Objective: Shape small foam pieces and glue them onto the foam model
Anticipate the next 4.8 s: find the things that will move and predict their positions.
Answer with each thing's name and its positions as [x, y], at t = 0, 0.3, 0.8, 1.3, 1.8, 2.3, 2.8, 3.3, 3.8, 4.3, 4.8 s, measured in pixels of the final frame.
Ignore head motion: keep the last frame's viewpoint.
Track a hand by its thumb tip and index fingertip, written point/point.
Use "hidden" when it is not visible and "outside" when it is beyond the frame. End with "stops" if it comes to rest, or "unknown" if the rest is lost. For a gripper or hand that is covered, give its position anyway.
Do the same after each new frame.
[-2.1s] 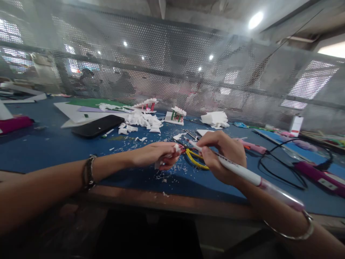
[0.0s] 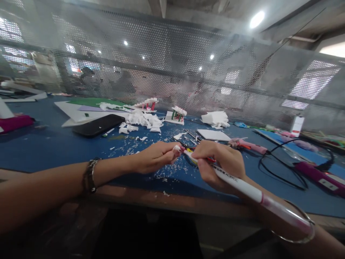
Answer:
white and pink marker pen: [248, 191] [245, 190] [242, 189] [243, 180] [241, 182] [233, 184] [234, 186] [235, 186] [240, 180] [236, 190] [249, 161]
small red-marked white foam piece: [177, 149] [179, 148] [179, 147] [178, 147] [180, 147] [180, 146] [177, 145] [176, 145] [174, 146] [176, 147] [164, 127]
left hand: [180, 151]/[171, 162] [180, 150]/[171, 159] [178, 151]/[171, 158] [179, 149]/[169, 157] [180, 149]/[170, 158] [178, 149]/[171, 156] [178, 148]/[171, 159] [179, 147]/[170, 166] [176, 146]/[175, 156] [175, 147]/[175, 153] [167, 130]/[167, 137]
right hand: [199, 158]/[195, 163] [197, 158]/[194, 165] [196, 157]/[193, 164] [198, 152]/[195, 158] [198, 152]/[195, 159] [195, 154]/[192, 160] [196, 156]/[193, 161] [197, 156]/[193, 161] [204, 150]/[199, 153] [196, 159]/[191, 162] [206, 134]/[206, 134]

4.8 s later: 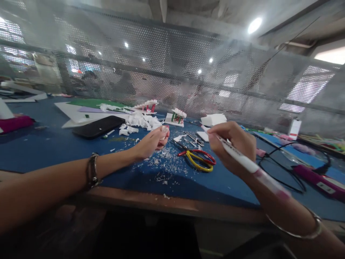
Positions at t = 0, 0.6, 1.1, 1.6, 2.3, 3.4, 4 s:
white and pink marker pen: [248, 164] [182, 132] stops
small red-marked white foam piece: [164, 129] [165, 129] [167, 129] [167, 126] [170, 130] [173, 138] [175, 139]
scissors with red and yellow handles: [193, 155] [193, 155] [190, 154] [197, 139] [189, 154] [188, 155] [191, 155]
left hand: [167, 132]/[167, 139] [167, 129]/[166, 138] [167, 133]/[164, 141] [165, 128]/[163, 139] [170, 136]/[163, 143] [175, 145]/[162, 150] [176, 146]/[165, 152]
right hand: [206, 137]/[205, 137] [184, 132]/[187, 130] [201, 158]/[200, 160] [191, 144]/[191, 147] [176, 168]/[183, 159] [175, 163]/[186, 154] [176, 157]/[192, 161]

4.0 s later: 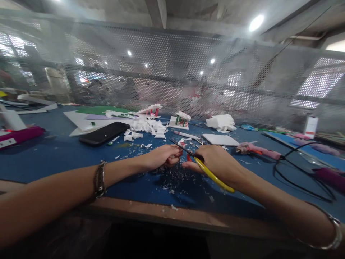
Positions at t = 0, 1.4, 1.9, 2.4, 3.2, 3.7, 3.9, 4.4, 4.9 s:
small red-marked white foam piece: [181, 144] hidden hidden hidden hidden hidden hidden hidden [203, 151]
scissors with red and yellow handles: [198, 161] [186, 138] [173, 152] [173, 152] [167, 150] [151, 139] [145, 138] stops
foam model with green pillars: [181, 120] [181, 120] [179, 119] [179, 120] [185, 118] [191, 115] [188, 137] [187, 146] [191, 151]
left hand: [182, 151]/[171, 158] [156, 135]/[149, 133] [161, 121]/[157, 123] [169, 123]/[168, 125] [154, 159]/[164, 156] [151, 135]/[153, 138] [155, 127]/[156, 131] [176, 154]/[167, 155] [208, 157]/[203, 151]
right hand: [182, 164]/[199, 166] [178, 147]/[189, 147] [183, 130]/[177, 128] [177, 130]/[177, 128] unknown

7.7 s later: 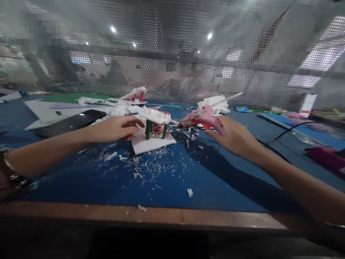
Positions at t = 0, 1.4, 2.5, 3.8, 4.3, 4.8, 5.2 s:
foam model with green pillars: [155, 129] [159, 131] [160, 131] [160, 130] [160, 139] [163, 144] [164, 144]
pink hot glue gun: [204, 119] [193, 118] [251, 133] [257, 136] stops
left hand: [140, 129]/[145, 129] [148, 136]/[154, 127] [160, 141]/[163, 141] [154, 138]/[150, 132] [152, 141]/[152, 142] unknown
right hand: [206, 131]/[216, 131] [202, 130]/[206, 121] [247, 127]/[255, 133] [189, 138]/[186, 135] [188, 141]/[186, 138] [176, 159]/[174, 157] [171, 160]/[172, 160]

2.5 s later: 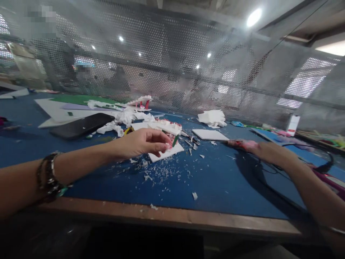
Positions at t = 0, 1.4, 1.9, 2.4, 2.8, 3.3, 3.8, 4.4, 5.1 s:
foam model with green pillars: [169, 139] [166, 138] [166, 146] [170, 151] stops
left hand: [170, 148]/[170, 148] [161, 145]/[156, 139] [160, 147]/[157, 149] unknown
right hand: [242, 141]/[249, 147] [193, 147]/[190, 144] [192, 150]/[190, 147] [182, 165]/[179, 164] [177, 166]/[176, 166] [180, 164]/[176, 164] [179, 167]/[176, 168] [183, 165]/[176, 164] [183, 168]/[176, 167]

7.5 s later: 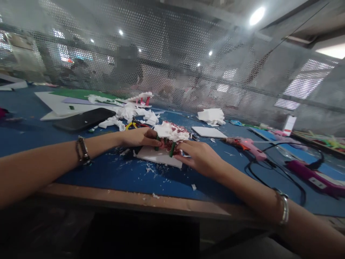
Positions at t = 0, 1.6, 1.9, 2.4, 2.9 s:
scissors with red and yellow handles: [133, 126] [145, 128] [145, 129] [142, 130] [140, 130]
foam model with green pillars: [168, 142] hidden [177, 112] stops
left hand: [162, 145]/[156, 149] [147, 133]/[148, 127] [145, 135]/[146, 135] [142, 125]/[142, 127] [137, 125]/[137, 126]

